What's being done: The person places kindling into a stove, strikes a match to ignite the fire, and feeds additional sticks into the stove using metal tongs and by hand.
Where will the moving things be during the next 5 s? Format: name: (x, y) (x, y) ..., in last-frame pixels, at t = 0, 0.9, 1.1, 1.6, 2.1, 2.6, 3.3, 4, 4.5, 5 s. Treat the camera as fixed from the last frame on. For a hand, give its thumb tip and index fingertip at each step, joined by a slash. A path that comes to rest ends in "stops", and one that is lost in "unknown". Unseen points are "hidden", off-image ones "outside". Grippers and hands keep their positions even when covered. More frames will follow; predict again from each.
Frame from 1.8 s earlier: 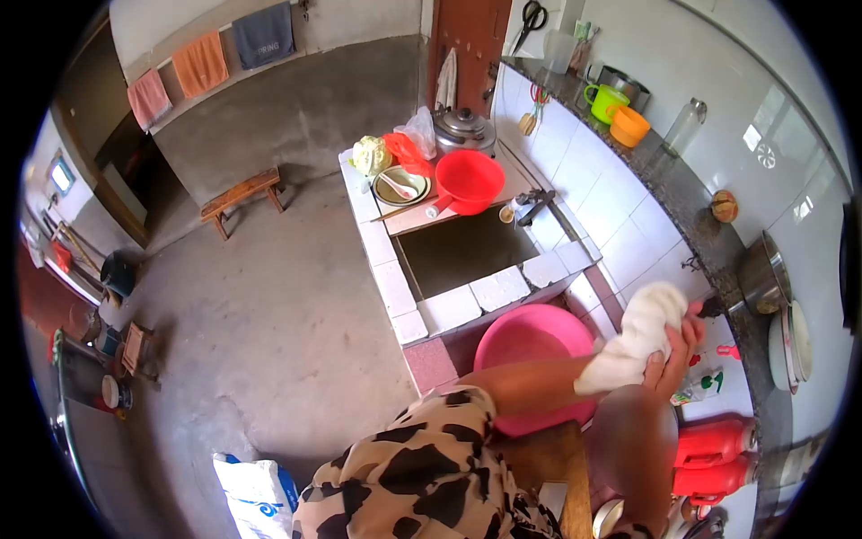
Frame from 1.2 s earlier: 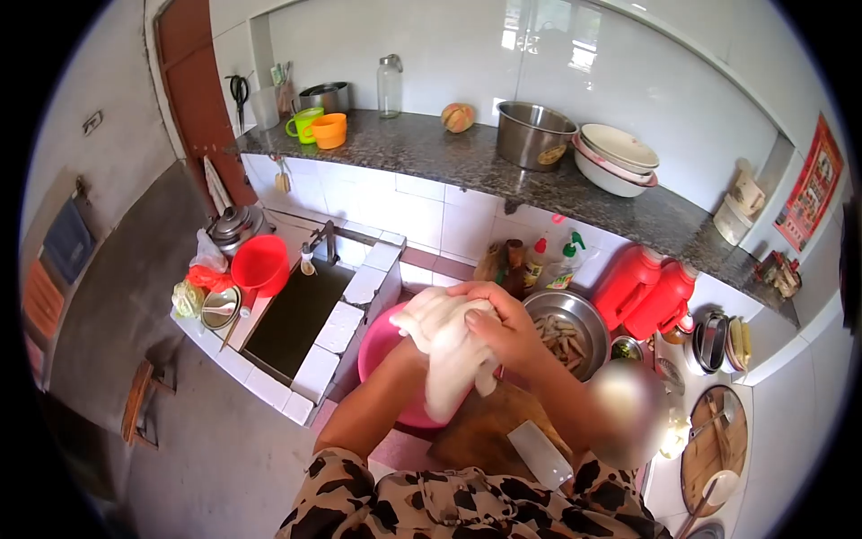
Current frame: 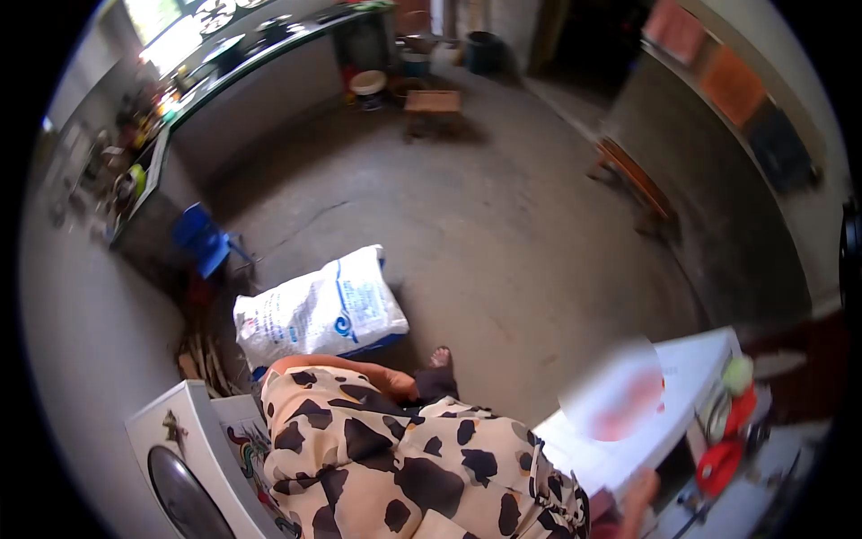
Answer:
metal stove door with hole: hidden hidden hidden hidden (185, 414) (185, 414) (185, 414) (176, 408) (158, 399) (158, 399)
left hand: (417, 373)/(414, 370) (414, 301)/(415, 305) (395, 260)/(398, 267) (301, 183)/(309, 185) (252, 192)/(256, 191) (196, 243)/(200, 247) (194, 345)/(199, 348) (193, 388)/(189, 395) (186, 404)/(172, 410) (185, 409)/(174, 414)
right hand: (576, 437)/(578, 433) (452, 213)/(449, 214) (420, 179)/(419, 182) (321, 116)/(323, 121) (243, 116)/(246, 120) (181, 210)/(186, 213) (158, 316)/(158, 316) (173, 331)/(170, 336) (161, 324)/(165, 328) (158, 334)/(159, 347)

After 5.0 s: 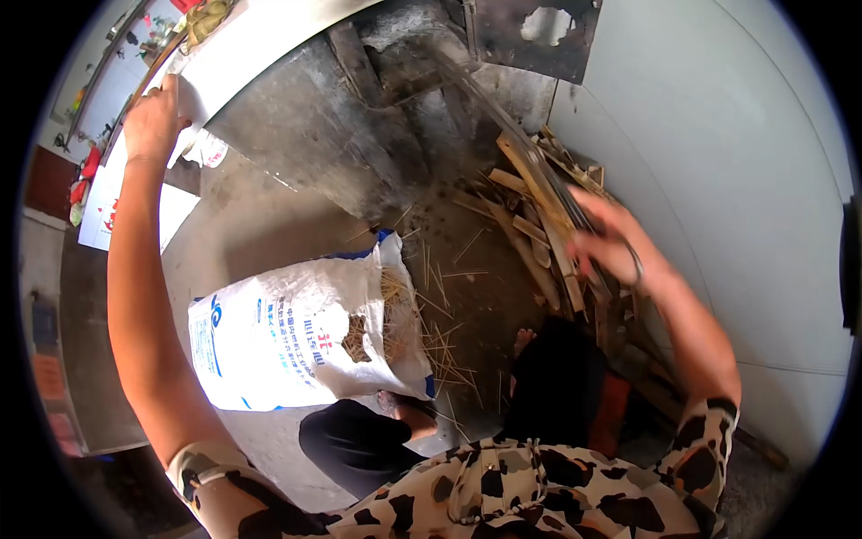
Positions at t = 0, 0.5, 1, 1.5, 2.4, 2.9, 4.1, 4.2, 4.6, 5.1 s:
metal fire tongs: (541, 168) (446, 88) (426, 64) (459, 83) (634, 285) (659, 403) (394, 125) (396, 125) (470, 196) (638, 346)
thin wood stick: hidden hidden hidden hidden (580, 207) (568, 244) (383, 58) stops
left hand: (176, 119)/(167, 88) (175, 114)/(167, 88) (176, 114)/(168, 91) (178, 114)/(169, 90) (315, 419)/(312, 411) (313, 420)/(311, 412) (307, 440)/(308, 434) (307, 439)/(308, 432) (311, 429)/(311, 423) (324, 412)/(322, 405)
right hand: (579, 240)/(562, 189) (438, 95)/(437, 76) (437, 89)/(435, 69) (484, 128)/(481, 98) (661, 349)/(651, 321) (675, 470)/(667, 424) (391, 167)/(389, 164) (397, 166)/(391, 158) (531, 299)/(499, 241) (656, 416)/(645, 367)

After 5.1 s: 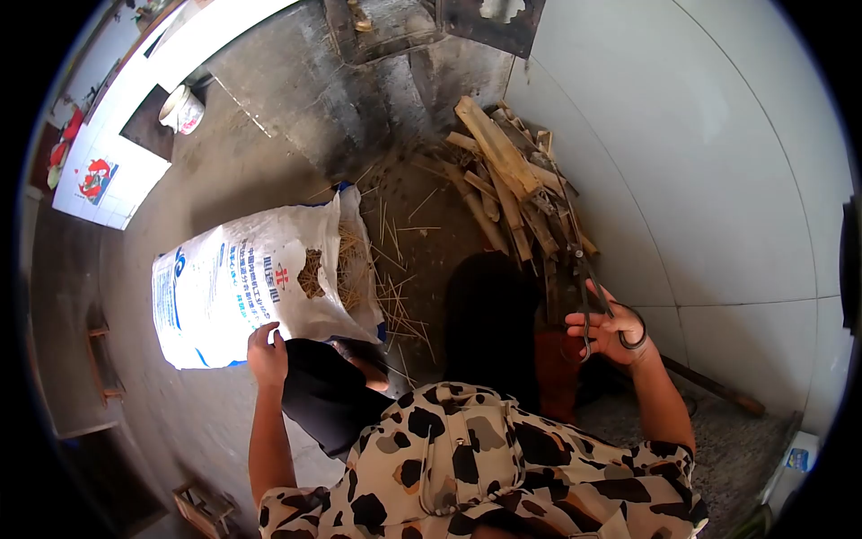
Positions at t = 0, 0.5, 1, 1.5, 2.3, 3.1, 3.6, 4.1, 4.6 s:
metal fire tongs: (578, 252) (547, 208) (565, 276) (524, 75) (431, 5) (447, 310) (382, 311) (336, 305) (339, 303)
white woven sack: (265, 283) (265, 283) (265, 283) (265, 283) (265, 283) (260, 284) (251, 287) stops
broad split firewood piece: (497, 147) (489, 148) (457, 141) (426, 32) (411, 7) hidden hidden (387, 6) (387, 6)
left hand: (275, 335)/(274, 327) (266, 347)/(265, 339) (264, 351)/(263, 343) (262, 357)/(262, 350) (256, 367)/(258, 361) (328, 276)/(317, 259) (278, 282)/(269, 270) (274, 276)/(261, 266) (268, 273)/(255, 265)
right hand: (607, 321)/(589, 281) (581, 224)/(561, 217) (610, 343)/(582, 297) (594, 108)/(592, 120) (465, 5)/(433, 6) (452, 325)/(439, 304) (443, 359)/(427, 350) (356, 334)/(350, 316) (368, 338)/(357, 315)

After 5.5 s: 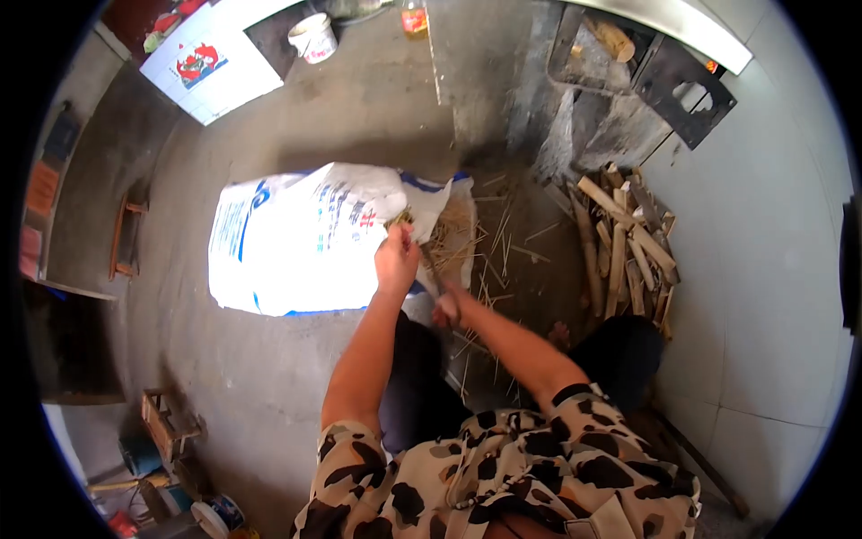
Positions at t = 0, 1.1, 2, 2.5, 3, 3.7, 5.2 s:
metal fire tongs: (435, 274) (475, 293) (555, 336) (482, 281) (488, 280) (540, 349) (536, 366)
white woven sack: (330, 240) (340, 248) (348, 251) (348, 244) (347, 241) (352, 249) (350, 251)
left hand: (412, 243)/(406, 231) (406, 247)/(403, 234) (420, 247)/(412, 233) (424, 255)/(417, 239) (428, 249)/(423, 235) (410, 237)/(396, 223) (441, 261)/(438, 242)
right hand: (436, 298)/(435, 296) (482, 328)/(483, 332) (552, 362)/(546, 342) (490, 324)/(483, 309) (498, 330)/(497, 309) (559, 396)/(545, 358) (561, 419)/(550, 389)

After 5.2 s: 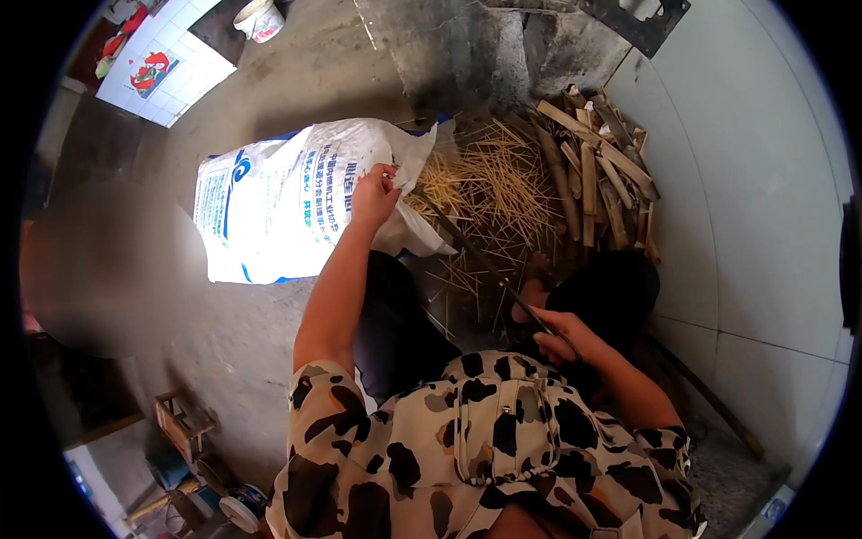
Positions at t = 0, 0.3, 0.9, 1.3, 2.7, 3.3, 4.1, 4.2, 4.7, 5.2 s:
metal fire tongs: (504, 282) (511, 294) (574, 277) (546, 246) (539, 224) (507, 209) (539, 223) (538, 221) (542, 235) (597, 246)
white woven sack: (310, 199) (309, 202) (316, 199) (316, 200) (328, 197) stops
bundle of thin bamboo skewers: hidden hidden (503, 180) (522, 176) (522, 176) (522, 176) (539, 172) (538, 174) (525, 176) (541, 112)
left hand: (396, 191)/(390, 173) (387, 200)/(385, 185) (380, 199)/(378, 183) (378, 202)/(376, 187) (313, 281)/(310, 275) stops
right hand: (539, 337)/(524, 306) (542, 348)/(529, 320) (600, 318)/(589, 311) (549, 269)/(537, 259) (566, 242)/(549, 240) (529, 240)/(506, 224) (553, 242)/(530, 239) (557, 238)/(534, 239) (555, 254)/(552, 261) (624, 315)/(606, 275)

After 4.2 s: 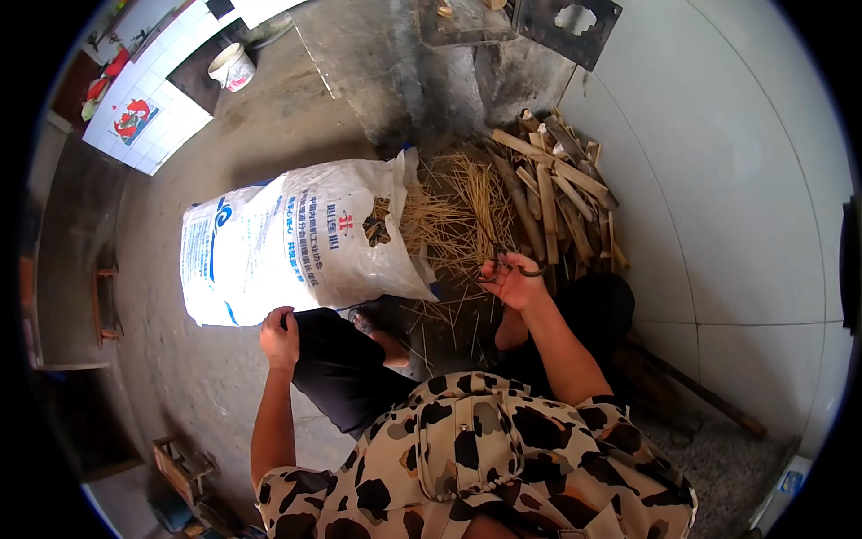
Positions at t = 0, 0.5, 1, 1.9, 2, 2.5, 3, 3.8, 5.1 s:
metal fire tongs: (492, 243) (496, 255) (534, 256) (491, 18) (479, 9) (475, 39) (474, 20) (505, 14) (516, 21)
bundle of thin bamboo skewers: (480, 199) (468, 203) (450, 145) (448, 14) (442, 5) (476, 4) (484, 2) (494, 0) outside
right hand: (511, 256)/(489, 260) (511, 272)/(509, 278) (567, 314)/(549, 281) outside outside (470, 45)/(469, 52) (469, 11)/(461, 14) (516, 7)/(498, 16) (532, 34)/(514, 36)

